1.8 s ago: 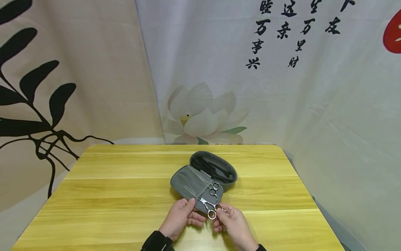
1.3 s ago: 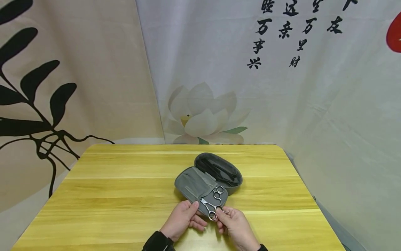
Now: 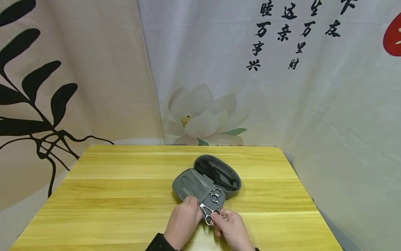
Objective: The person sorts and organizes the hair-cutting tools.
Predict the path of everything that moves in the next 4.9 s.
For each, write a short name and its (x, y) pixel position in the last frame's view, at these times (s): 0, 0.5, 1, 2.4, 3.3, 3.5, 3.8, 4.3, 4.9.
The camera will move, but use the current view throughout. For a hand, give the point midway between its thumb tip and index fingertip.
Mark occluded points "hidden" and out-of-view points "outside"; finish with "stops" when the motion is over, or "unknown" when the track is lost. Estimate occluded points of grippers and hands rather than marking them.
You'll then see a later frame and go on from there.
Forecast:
left hand: (194, 208) (197, 212) (197, 213) (178, 187) (180, 189) stops
right hand: (208, 214) (210, 214) (208, 214) (208, 216) (210, 215) (212, 213) (214, 211) (215, 209) (213, 214)

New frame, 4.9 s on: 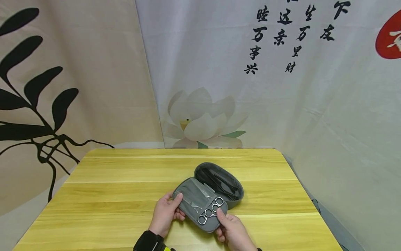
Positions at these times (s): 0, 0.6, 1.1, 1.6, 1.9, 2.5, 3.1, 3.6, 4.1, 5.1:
gray zippered tool case: (208, 195) (209, 194) (207, 194) (202, 194) (201, 193) (199, 192) (197, 191) (200, 192) (201, 193) (209, 197)
silver hair-cutting scissors: (199, 209) (199, 210) (195, 209) (182, 202) (181, 200) (175, 197) (176, 189) (181, 187) (186, 184) hidden
left hand: (180, 193) (187, 197) (185, 195) (174, 189) (173, 189) (167, 185) (167, 182) (178, 186) (182, 187) (210, 217)
right hand: (213, 216) (211, 218) (208, 220) (211, 211) (217, 209) (230, 199) (217, 206) (214, 212) (211, 214) (218, 212)

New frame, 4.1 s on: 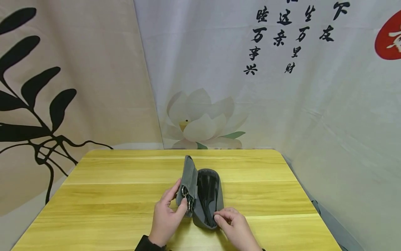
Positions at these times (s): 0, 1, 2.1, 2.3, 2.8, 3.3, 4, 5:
gray zippered tool case: (200, 195) (208, 199) (208, 200) (209, 200) (207, 201) (203, 204) (203, 207) (204, 211)
left hand: (181, 188) (209, 219) (188, 195) (184, 193) (184, 196) (187, 198) stops
right hand: (211, 216) (218, 214) (219, 217) (219, 217) (219, 216) (216, 219) (189, 182) (188, 191)

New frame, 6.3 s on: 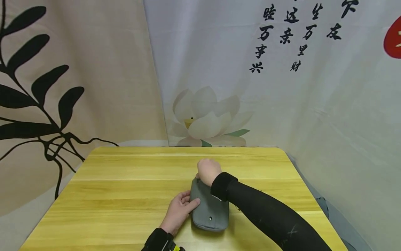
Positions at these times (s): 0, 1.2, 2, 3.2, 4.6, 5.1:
left hand: (192, 194) (198, 176) (196, 179) (202, 173) stops
right hand: (197, 176) (194, 170) (203, 168) (210, 171) (223, 179) (224, 182)

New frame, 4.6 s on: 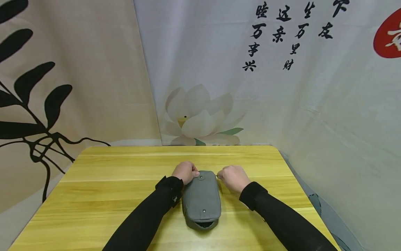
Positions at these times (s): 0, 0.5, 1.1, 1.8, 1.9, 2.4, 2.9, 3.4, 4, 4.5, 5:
left hand: (195, 174) (195, 174) (195, 174) (195, 174) (195, 174) (193, 176) (192, 176) (192, 177) (192, 177) (189, 178) (188, 178)
right hand: (217, 178) (217, 181) (219, 186) (219, 189) (219, 189) (217, 184) (217, 187) (217, 189) (218, 192) stops

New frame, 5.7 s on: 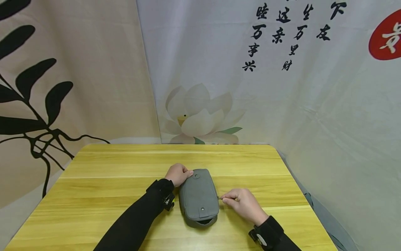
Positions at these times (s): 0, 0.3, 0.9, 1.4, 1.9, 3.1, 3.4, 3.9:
gray zippered tool case: (199, 197) (199, 197) (199, 198) (199, 197) (199, 197) (194, 189) stops
left hand: (188, 176) (188, 175) (188, 175) (187, 176) (186, 176) (186, 175) (191, 183) (192, 183)
right hand: (219, 200) (219, 202) (220, 207) (219, 211) (219, 218) (217, 177) (216, 178) (219, 184)

